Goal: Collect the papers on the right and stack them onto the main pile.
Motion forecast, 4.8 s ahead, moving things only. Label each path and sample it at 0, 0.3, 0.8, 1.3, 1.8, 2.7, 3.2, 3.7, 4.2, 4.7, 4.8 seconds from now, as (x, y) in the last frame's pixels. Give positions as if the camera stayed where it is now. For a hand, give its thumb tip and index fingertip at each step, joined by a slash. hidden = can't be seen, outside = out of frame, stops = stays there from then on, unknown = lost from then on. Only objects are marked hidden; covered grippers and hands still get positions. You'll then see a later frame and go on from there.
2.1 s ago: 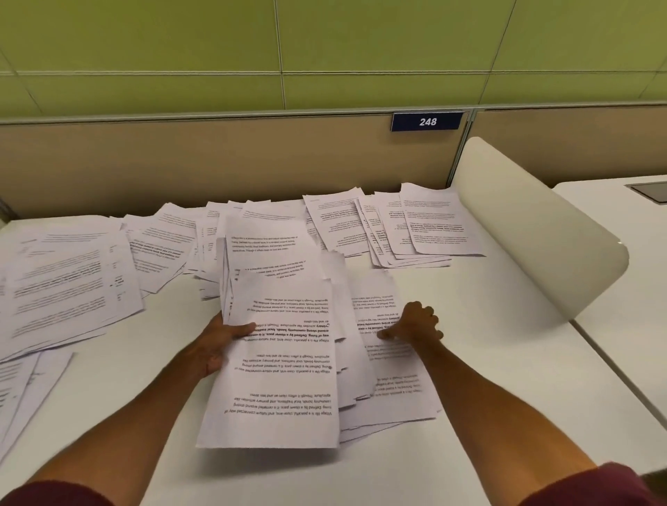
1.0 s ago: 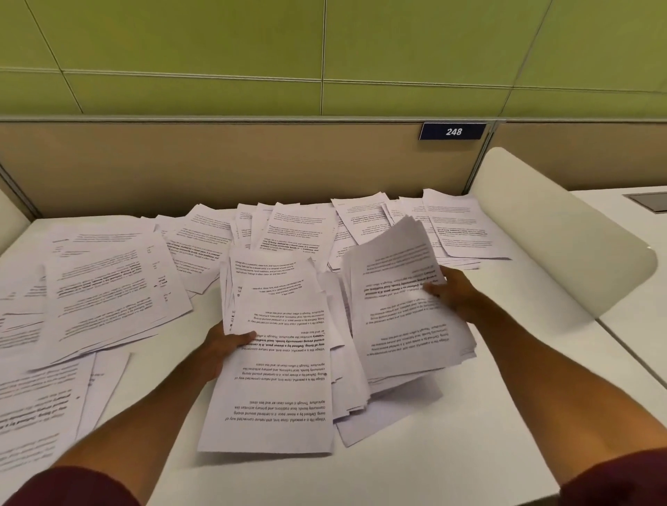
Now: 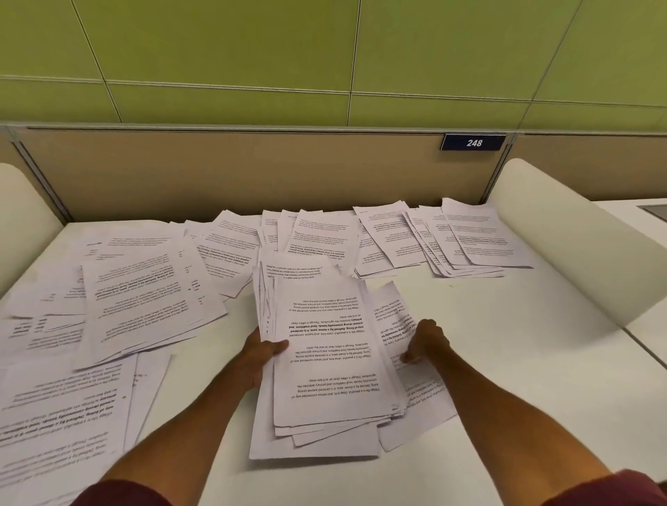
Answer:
main stack of printed papers: (323, 355) (322, 356) (351, 349) (405, 318) (435, 197) (441, 227) (439, 212) (430, 226) (440, 207) (439, 188) (427, 217)
single printed sheet: (409, 365) (414, 352) (437, 310) (440, 309) hidden hidden hidden hidden hidden hidden hidden
left hand: (288, 347)/(280, 328) (288, 348)/(283, 330) (326, 328)/(322, 319) (384, 316)/(369, 294) (419, 223)/(401, 206) (424, 209)/(413, 192) (414, 202)/(403, 194) (410, 204)/(401, 195) (424, 192)/(400, 173) (421, 201)/(397, 184) (415, 218)/(391, 201)
right hand: (398, 359)/(426, 333) (430, 326)/(437, 318) (459, 295)/(463, 295) (431, 303)/(440, 289) (465, 220)/(464, 209) (462, 217)/(467, 200) (470, 195)/(472, 187) (457, 219)/(456, 211) (467, 184)/(470, 176) (460, 197)/(466, 187) (446, 221)/(451, 205)

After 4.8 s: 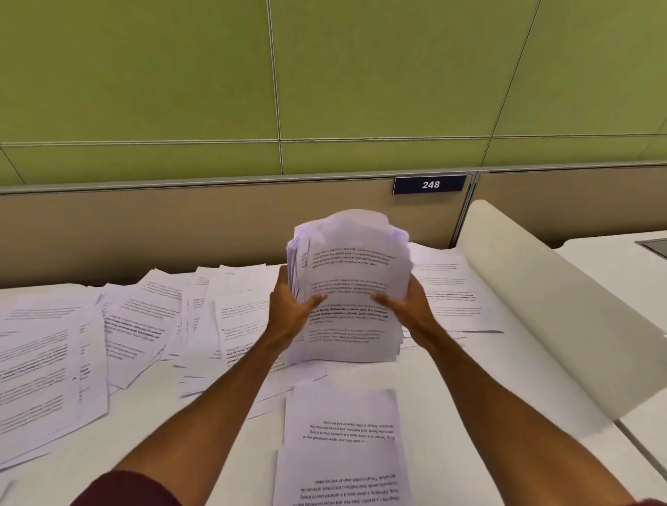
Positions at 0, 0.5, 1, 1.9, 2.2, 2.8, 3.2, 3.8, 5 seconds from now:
main stack of printed papers: (347, 289) (343, 310) (316, 416) (262, 440) (238, 465) (263, 470) (267, 474) (321, 317) (340, 345)
few loose printed sheets: (342, 451) (342, 451) (342, 451) outside outside (397, 397) outside hidden hidden
left hand: (329, 292)/(304, 270) (311, 312)/(302, 286) (279, 431)/(275, 392) (211, 461)/(205, 418) (184, 487)/(185, 437) (216, 487)/(221, 436) (233, 447)/(249, 443) (278, 347)/(274, 324) (311, 347)/(306, 326)
right hand: (370, 293)/(379, 272) (373, 298)/(378, 287) (350, 385)/(351, 379) outside/(382, 472) outside/(382, 472) (452, 363)/(453, 351) (339, 450)/(350, 435) (347, 339)/(352, 321) (421, 307)/(434, 293)

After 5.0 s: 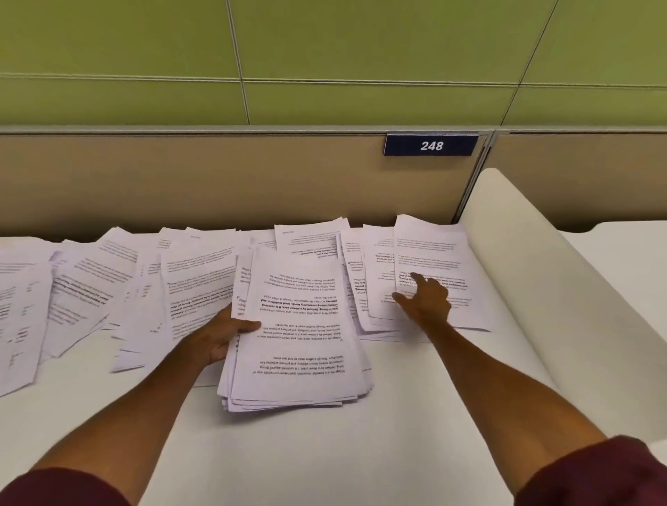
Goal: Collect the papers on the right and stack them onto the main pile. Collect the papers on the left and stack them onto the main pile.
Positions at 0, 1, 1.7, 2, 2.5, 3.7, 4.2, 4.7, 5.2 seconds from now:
fanned pile of printed papers: (415, 273) (415, 277) (398, 273) (408, 256) (381, 237) (312, 315) hidden hidden hidden
single printed sheet: hidden hidden hidden hidden hidden hidden (340, 272) (355, 272) (401, 227)
left hand: (259, 330)/(261, 305) (267, 321)/(266, 304) (266, 326)/(265, 303) (263, 328)/(262, 305) (263, 327)/(263, 305) (269, 320)/(264, 308) (268, 314)/(262, 303) (261, 333)/(260, 314) (256, 319)/(257, 312)
right hand: (395, 294)/(416, 278) (418, 312)/(458, 299) (407, 295)/(425, 292) (419, 292)/(431, 280) (409, 280)/(410, 263) (352, 323)/(366, 317) (355, 311)/(360, 296) (399, 285)/(400, 286) (433, 266)/(434, 262)

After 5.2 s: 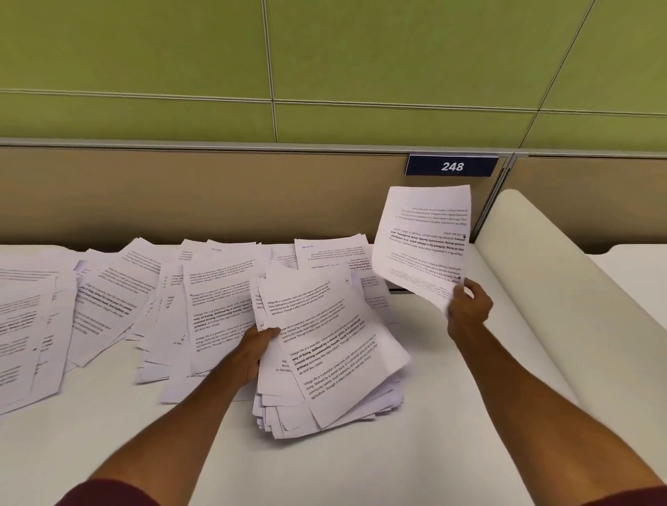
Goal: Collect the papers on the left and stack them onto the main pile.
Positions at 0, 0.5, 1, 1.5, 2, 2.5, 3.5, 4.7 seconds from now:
main stack of printed papers: (325, 349) (313, 345) (233, 349) (239, 346) (235, 339) (229, 344) (234, 355) (222, 323)
single printed sheet: (424, 245) (309, 325) hidden hidden hidden hidden hidden hidden
thin bunch of printed papers: (339, 257) (339, 257) (317, 280) (288, 259) hidden hidden hidden hidden
single printed sheet: hidden hidden (275, 277) (275, 277) (304, 287) (298, 277) (234, 322) hidden
loose pile of printed papers: (211, 310) (211, 310) (211, 310) (211, 310) (211, 310) (211, 310) (211, 310) (154, 292)
left hand: (279, 333)/(279, 326) (274, 331)/(266, 313) (191, 350)/(188, 331) (196, 334)/(193, 325) (191, 346)/(184, 323) (181, 350)/(179, 325) (185, 325)/(199, 326) (182, 309)/(160, 302)
right hand: (458, 285)/(457, 281) (367, 305)/(380, 305) (349, 313)/(366, 304) (334, 297)/(345, 283) (314, 316)/(352, 309) (302, 310)/(322, 305) (258, 354)/(276, 331) (264, 296)/(286, 295)

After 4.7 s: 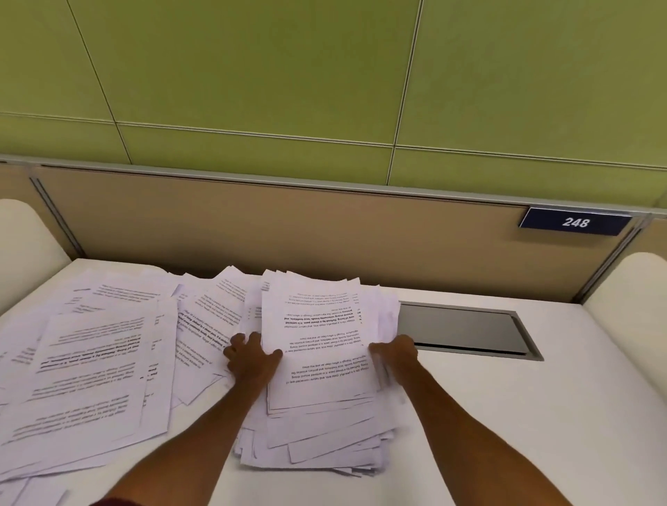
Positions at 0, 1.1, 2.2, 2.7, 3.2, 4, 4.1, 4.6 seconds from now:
main stack of printed papers: (321, 370) (336, 380) (337, 399) (352, 391) (370, 261) (366, 289) (365, 291) (367, 297)
loose pile of printed papers: (255, 329) (269, 325) (332, 391) hidden hidden hidden hidden hidden
left hand: (282, 350)/(258, 339) (248, 346)/(237, 334) (291, 361)/(278, 351) (313, 376)/(292, 361) (324, 281)/(313, 271) (333, 270)/(318, 259) (328, 267)/(311, 253) (337, 302)/(325, 283)
right hand: (368, 346)/(387, 346) (369, 380)/(379, 360) (385, 360)/(377, 359) (384, 383)/(385, 357) (397, 291)/(403, 278) (398, 296)/(406, 283) (402, 293)/(410, 280) (409, 294)/(410, 284)

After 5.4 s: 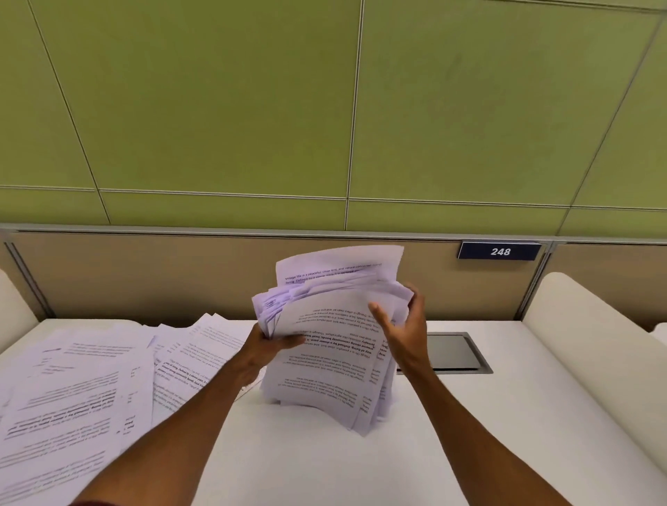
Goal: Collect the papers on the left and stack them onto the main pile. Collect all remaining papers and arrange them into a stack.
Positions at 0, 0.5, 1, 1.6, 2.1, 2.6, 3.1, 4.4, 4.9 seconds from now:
main stack of printed papers: (333, 339) (333, 354) (327, 338) (322, 344) (304, 355) (264, 414) (144, 471) outside outside
left hand: (306, 342)/(297, 318) (306, 345)/(299, 319) (297, 327)/(289, 328) (291, 340)/(278, 324) (267, 351)/(262, 330) (229, 393)/(220, 395) (76, 474)/(67, 447) outside outside
right hand: (366, 302)/(396, 279) (303, 298)/(305, 260) (354, 342)/(392, 296) (346, 353)/(353, 330) (335, 349)/(328, 324) (299, 384)/(289, 370) (189, 434)/(186, 425) outside/(155, 479) outside/(144, 489)

